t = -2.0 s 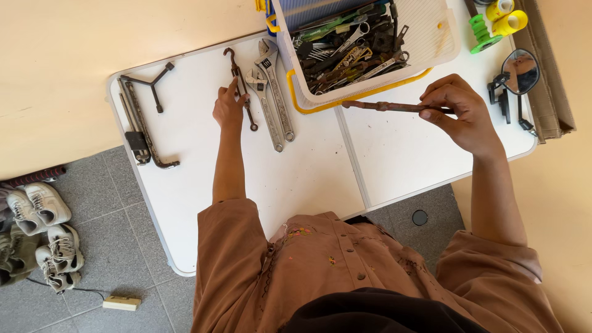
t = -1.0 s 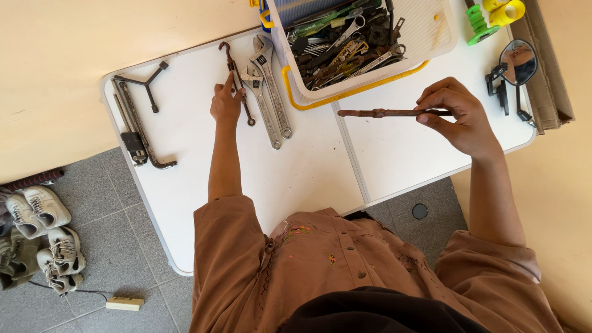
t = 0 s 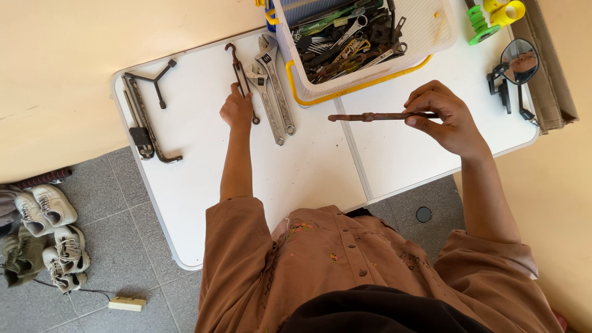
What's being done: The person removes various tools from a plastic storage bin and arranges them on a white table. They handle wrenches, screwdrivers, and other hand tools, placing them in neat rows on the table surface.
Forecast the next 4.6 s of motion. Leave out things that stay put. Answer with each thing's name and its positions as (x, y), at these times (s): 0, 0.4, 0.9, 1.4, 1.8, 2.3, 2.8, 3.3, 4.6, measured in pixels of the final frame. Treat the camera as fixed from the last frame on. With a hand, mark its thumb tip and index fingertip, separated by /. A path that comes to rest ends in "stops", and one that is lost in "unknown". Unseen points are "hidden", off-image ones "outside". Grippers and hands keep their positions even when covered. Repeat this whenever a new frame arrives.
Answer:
rusty hook-and-eye turnbuckle: (389, 117) (384, 120) (293, 98) (234, 94) (224, 86) (232, 86) (232, 85) (230, 83) (227, 81)
left hand: (250, 94)/(236, 87) (252, 93)/(237, 86) (300, 137)/(295, 112) (243, 118)/(234, 102) (225, 103)/(222, 92) (231, 100)/(229, 94) (230, 99)/(227, 93) (229, 98)/(227, 92) (224, 91)/(217, 80)
right hand: (406, 121)/(408, 115) (400, 125)/(402, 118) (316, 112)/(310, 109) (276, 138)/(266, 118) (332, 134)/(322, 117) (351, 132)/(343, 120) (358, 134)/(351, 121) (358, 133)/(351, 122) (372, 126)/(365, 115)

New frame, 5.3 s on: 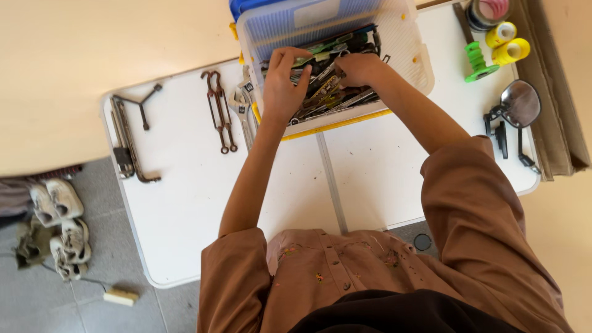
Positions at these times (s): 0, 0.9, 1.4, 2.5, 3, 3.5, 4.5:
yellow utility knife: (321, 93) (341, 60) (355, 34) (300, 41) (315, 36) (310, 30) (282, 40)
left hand: (310, 68)/(309, 56) (318, 76)/(311, 58) (304, 51)/(306, 53) (281, 49)/(283, 40) (314, 62)/(295, 43) (307, 54)/(285, 38) (293, 52)/(277, 43)
right hand: (342, 91)/(340, 73) (340, 48)/(346, 43) (363, 5)/outside (314, 72)/(305, 80) (313, 78)/(309, 81) (339, 109)/(335, 93) (351, 56)/(349, 54)

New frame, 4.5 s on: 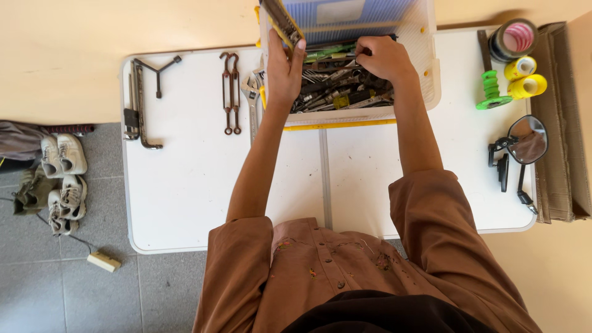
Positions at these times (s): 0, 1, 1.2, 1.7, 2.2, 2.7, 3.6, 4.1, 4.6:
rusty hook-and-eye turnbuckle: hidden (201, 132) (187, 148) (191, 140) (187, 124) (199, 112) (213, 100) stops
yellow utility knife: (282, 20) (163, 113) (172, 123) (198, 136) (189, 120) (197, 113) (183, 139) (183, 144) (182, 146)
left hand: (301, 41)/(288, 31) (191, 136)/(186, 124) (193, 148)/(190, 132) (217, 160)/(209, 150) (209, 137)/(200, 130) (217, 128)/(208, 122) (203, 149)/(197, 142) (202, 153)/(195, 145) (202, 155)/(195, 146)
right hand: (359, 59)/(358, 57) (251, 119)/(246, 108) (222, 125)/(222, 114) (202, 108)/(211, 107) (212, 148)/(220, 135) (224, 149)/(226, 146) (237, 128)/(238, 127) (233, 128)/(236, 129) (234, 127)/(235, 115)

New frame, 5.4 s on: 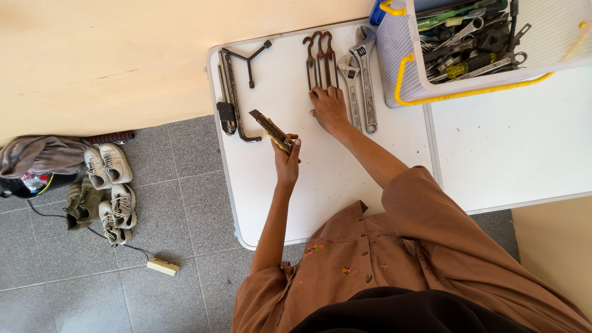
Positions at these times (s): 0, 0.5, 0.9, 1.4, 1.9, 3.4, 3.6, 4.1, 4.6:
yellow utility knife: (274, 132) (273, 133) (279, 129) (348, 122) (448, 103) (543, 108) (543, 113) (558, 118) (553, 128)
left hand: (298, 138)/(284, 131) (298, 139)/(284, 133) (304, 138)/(294, 134) (355, 147)/(348, 129) (436, 138)/(425, 116) (486, 136)/(485, 128) (490, 138)/(488, 132) (488, 146)/(487, 139) (496, 147)/(495, 141)
right hand: (312, 114)/(311, 93) (313, 114)/(314, 91) (332, 109)/(333, 93) (351, 138)/(347, 127) (451, 120)/(451, 102) (548, 113)/(545, 110) (545, 120)/(549, 116) (550, 127)/(567, 123) (542, 143)/(557, 138)

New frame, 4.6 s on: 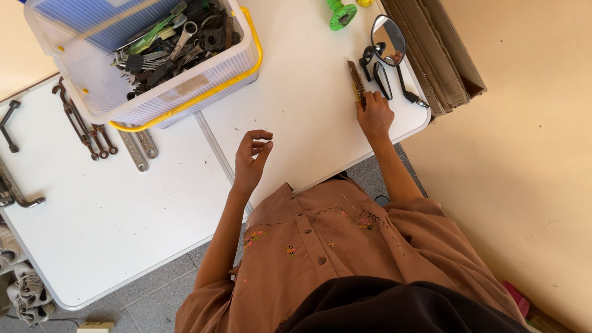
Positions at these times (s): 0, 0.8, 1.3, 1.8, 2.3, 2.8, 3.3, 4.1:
yellow utility knife: (358, 90) (362, 93) (358, 93) (361, 97) (344, 73) stops
large silver combination wrench: (178, 48) (178, 48) (178, 48) (178, 48) (178, 48) hidden hidden (157, 28)
left hand: (270, 143)/(268, 137) (267, 139)/(265, 132) (267, 134)/(265, 128) (222, 129)/(219, 126) (107, 65)/(101, 60) (127, 49)/(115, 41) (126, 46)/(119, 41) (145, 53)/(133, 40)
right hand: (357, 105)/(365, 97) (394, 93)/(398, 89) (362, 113)/(373, 104) (364, 113)/(378, 101) (240, 43)/(238, 40) (210, 50)/(199, 45) (219, 53)/(210, 44) outside

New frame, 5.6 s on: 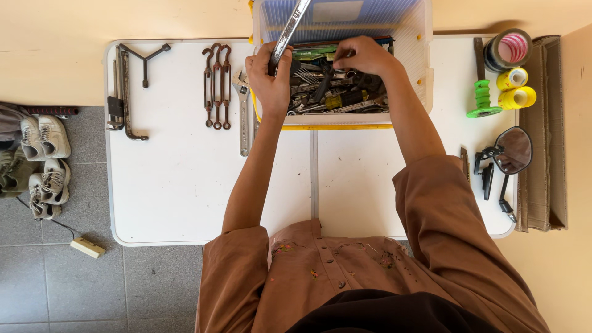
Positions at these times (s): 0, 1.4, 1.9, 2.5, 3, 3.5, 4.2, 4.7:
large silver combination wrench: (290, 26) outside outside outside outside (278, 11) (205, 158) (163, 169)
black-handled screwdriver: (325, 83) (455, 92) (452, 88) (457, 81) (462, 79) (452, 97) (422, 149) hidden
left hand: (288, 51)/(288, 50) (270, 44)/(272, 43) (265, 40)/(266, 41) (266, 41)/(267, 41) (269, 41)/(267, 41) (269, 63)/(268, 62) (181, 167)/(143, 149) (178, 194)/(175, 180)
right hand: (335, 69)/(336, 64) (456, 75)/(459, 74) (444, 99)/(455, 91) (452, 90)/(456, 85) (453, 90)/(457, 87) (435, 69)/(466, 37) (249, 169)/(249, 173) (193, 227)/(188, 207)

